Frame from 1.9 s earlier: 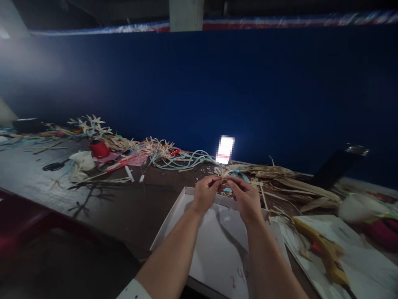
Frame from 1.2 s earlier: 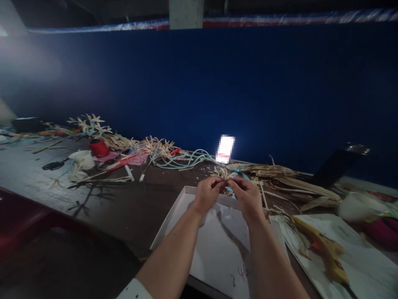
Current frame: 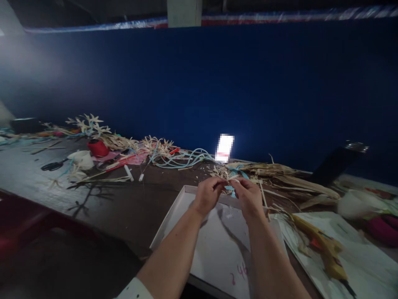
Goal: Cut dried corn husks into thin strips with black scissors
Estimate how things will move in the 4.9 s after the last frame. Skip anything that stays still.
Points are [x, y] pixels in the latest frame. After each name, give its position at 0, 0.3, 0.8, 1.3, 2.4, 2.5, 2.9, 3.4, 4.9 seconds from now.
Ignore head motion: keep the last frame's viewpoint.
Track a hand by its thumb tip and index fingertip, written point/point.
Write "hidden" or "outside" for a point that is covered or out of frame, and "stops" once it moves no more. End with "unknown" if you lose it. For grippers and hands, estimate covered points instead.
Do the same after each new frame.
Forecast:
small pale corn husk piece: [229, 180] [229, 180] [228, 179] [227, 179] [230, 178] [228, 177] [224, 174] [221, 176] [220, 180]
left hand: [225, 184]/[228, 182] [223, 184]/[227, 182] [223, 183]/[226, 182] [222, 182]/[225, 182] [223, 184]/[226, 180] [222, 183]/[225, 180] [220, 179]/[222, 176] [219, 180]/[221, 180] [215, 173]/[216, 176]
right hand: [233, 180]/[230, 182] [232, 180]/[230, 182] [231, 180]/[227, 181] [229, 180]/[226, 180] [230, 180]/[234, 169] [229, 180]/[232, 171] [223, 181]/[222, 175] [224, 180]/[221, 176] [221, 183]/[221, 177]

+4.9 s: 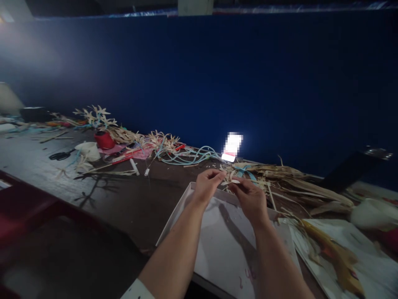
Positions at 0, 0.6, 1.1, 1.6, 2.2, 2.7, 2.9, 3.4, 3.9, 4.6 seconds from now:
right hand: [230, 183]/[230, 177] [234, 184]/[233, 183] [234, 182]/[234, 182] [225, 189]/[224, 186] [224, 190]/[222, 186] [226, 186]/[225, 183] [227, 186]/[226, 186] [227, 185]/[226, 179] [227, 185]/[226, 183] [227, 184]/[228, 181]

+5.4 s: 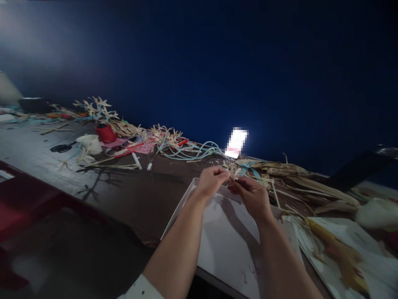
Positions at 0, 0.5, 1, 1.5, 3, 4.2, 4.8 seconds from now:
left hand: [231, 173]/[230, 177] [231, 173]/[229, 178] [230, 173]/[229, 178] [231, 173]/[230, 178] [235, 175]/[236, 173] [229, 167]/[226, 161] [239, 174]/[239, 176]
right hand: [232, 181]/[232, 180] [233, 180]/[232, 180] [233, 181]/[233, 179] [232, 181]/[233, 180] [236, 181]/[243, 164] [239, 177]/[235, 177] [234, 180]/[231, 178]

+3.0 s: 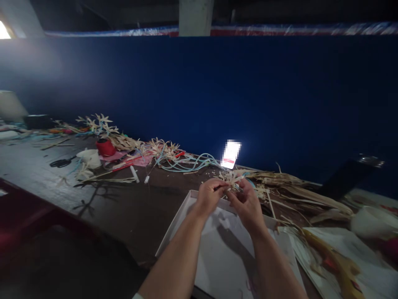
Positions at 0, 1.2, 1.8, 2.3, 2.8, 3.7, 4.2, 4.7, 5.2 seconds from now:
small pale corn husk piece: [229, 186] [226, 184] [230, 184] [231, 184] [233, 186] [234, 190] stops
left hand: [228, 187]/[229, 184] [221, 179]/[219, 173] [231, 186]/[232, 187] [229, 186]/[231, 189] [230, 188]/[229, 193] [235, 191]/[229, 194] [230, 189]/[228, 193] [233, 191]/[230, 194] [235, 191]/[231, 194]
right hand: [228, 192]/[235, 175] [231, 188]/[228, 188] [227, 191]/[225, 190] [227, 192]/[223, 190] [248, 184]/[240, 183] [242, 186]/[241, 186] [241, 186]/[240, 187] [241, 186]/[241, 188] [240, 187]/[245, 183]

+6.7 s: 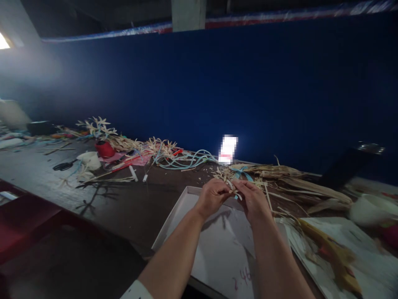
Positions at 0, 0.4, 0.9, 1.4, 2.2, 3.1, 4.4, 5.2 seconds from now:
small pale corn husk piece: [234, 190] [234, 190] [226, 183] [223, 182] [222, 182] [222, 181] [221, 178] [226, 182]
left hand: [235, 193]/[232, 197] [236, 194]/[234, 197] [224, 184]/[224, 184] [221, 182]/[222, 184] [220, 182]/[221, 185] [220, 182]/[221, 183] [219, 179]/[219, 181] [225, 184]/[225, 185]
right hand: [234, 182]/[236, 184] [234, 182]/[236, 186] [235, 180]/[232, 188] [227, 186]/[228, 192] [226, 189]/[228, 193] [223, 187]/[225, 191] unknown

